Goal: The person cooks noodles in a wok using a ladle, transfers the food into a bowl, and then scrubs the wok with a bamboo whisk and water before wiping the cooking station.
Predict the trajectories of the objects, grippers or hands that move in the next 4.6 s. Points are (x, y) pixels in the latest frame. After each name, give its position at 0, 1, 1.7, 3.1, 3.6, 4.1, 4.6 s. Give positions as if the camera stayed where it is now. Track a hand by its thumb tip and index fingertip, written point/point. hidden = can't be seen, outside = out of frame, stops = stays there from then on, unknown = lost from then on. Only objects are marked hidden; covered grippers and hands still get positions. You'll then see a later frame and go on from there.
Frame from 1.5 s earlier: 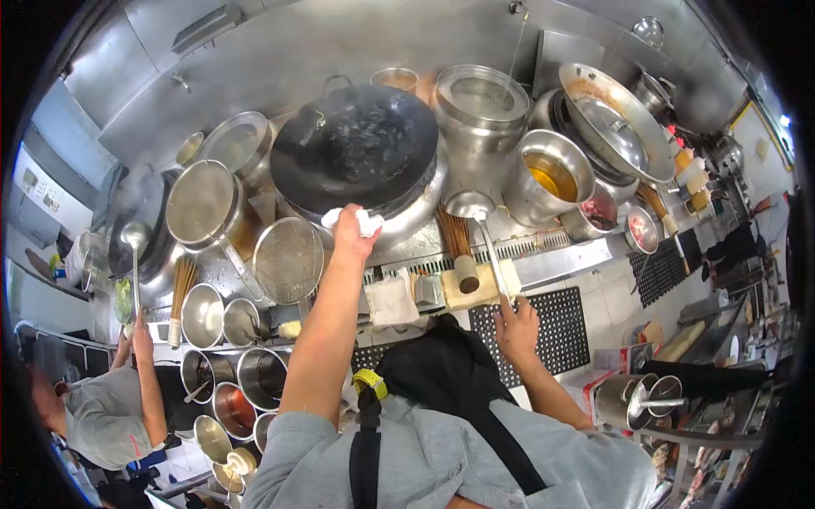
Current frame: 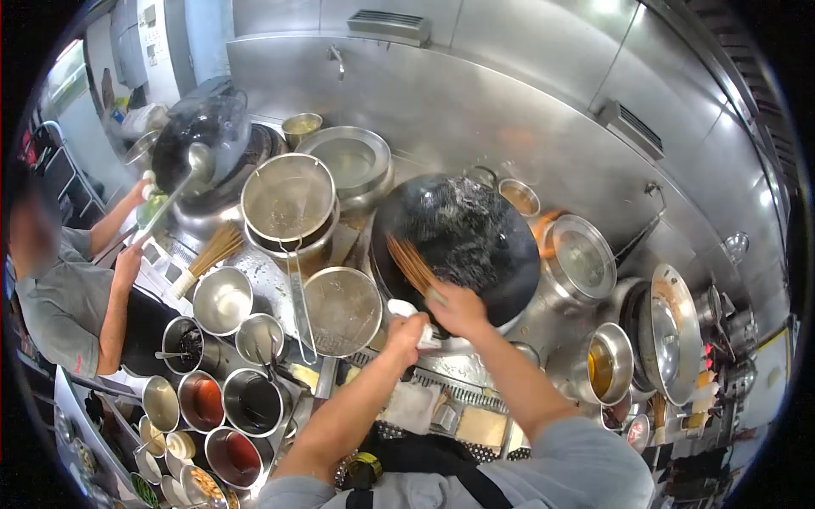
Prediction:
black wok: (455, 252) (448, 250) (442, 250) (455, 247) (454, 248) (457, 253) (473, 258)
bamboo whisk: (418, 271) (459, 219) (590, 332) (420, 276) (474, 280) (484, 313) (490, 392)
white cloth: (413, 322) (397, 309) (376, 307) (424, 328) (423, 328) (413, 356) (426, 398)
left hand: (425, 317)/(426, 319) (409, 305)/(407, 304) (384, 305)/(384, 297) (435, 322)/(435, 325) (436, 320)/(434, 323) (426, 339)/(426, 346) (420, 416)/(420, 382)
right hand: (435, 278)/(443, 274) (467, 245)/(469, 242) (589, 365)/(593, 353) (462, 302)/(457, 281) (498, 295)/(492, 284) (512, 340)/(511, 318) (500, 421)/(498, 411)

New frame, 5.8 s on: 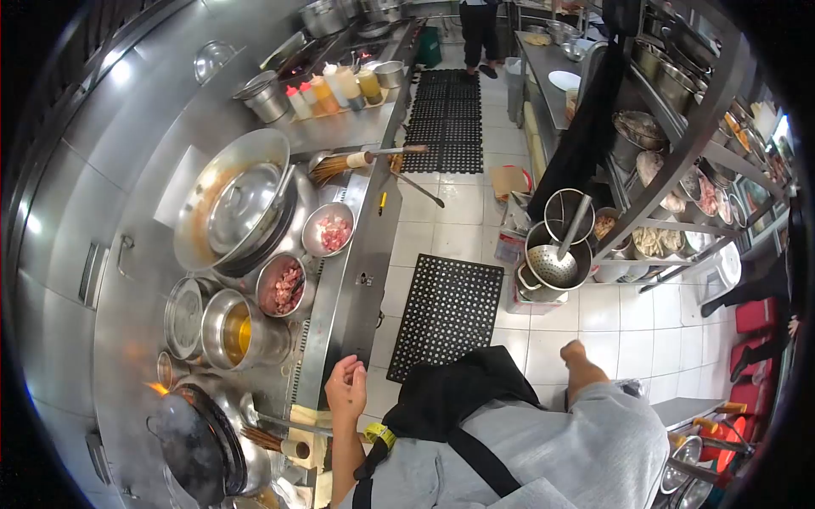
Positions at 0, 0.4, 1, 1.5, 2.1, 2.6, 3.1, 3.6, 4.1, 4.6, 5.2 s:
left hand: (360, 369)/(354, 359) (362, 302)/(360, 297) (318, 307)/(319, 309) (334, 303)/(335, 310) (339, 117)/(308, 125) (294, 353)/(278, 359) outside (247, 449)/(162, 429) (349, 106)/(339, 104) (370, 313)/(358, 333) outside
right hand: (561, 350)/(561, 356) (491, 345)/(496, 344) (439, 295)/(445, 295) (403, 271)/(407, 266) (345, 173)/(337, 165) (295, 295)/(293, 278) outside/(254, 505) (325, 350)/(325, 328) (422, 215)/(429, 217) (291, 354)/(292, 336) (389, 480)/(385, 476)

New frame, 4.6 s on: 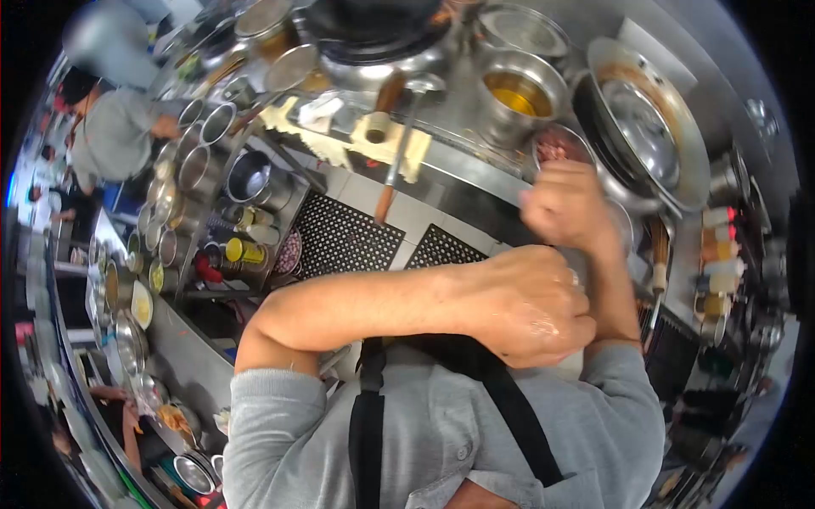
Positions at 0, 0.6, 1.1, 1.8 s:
left hand: (559, 345)/(545, 328) (260, 292)/(258, 305) (260, 134)/(258, 128) (321, 116)/(328, 92)
right hand: (525, 203)/(547, 213) (329, 234)/(334, 229) (318, 137)/(321, 141) (320, 125)/(320, 135)

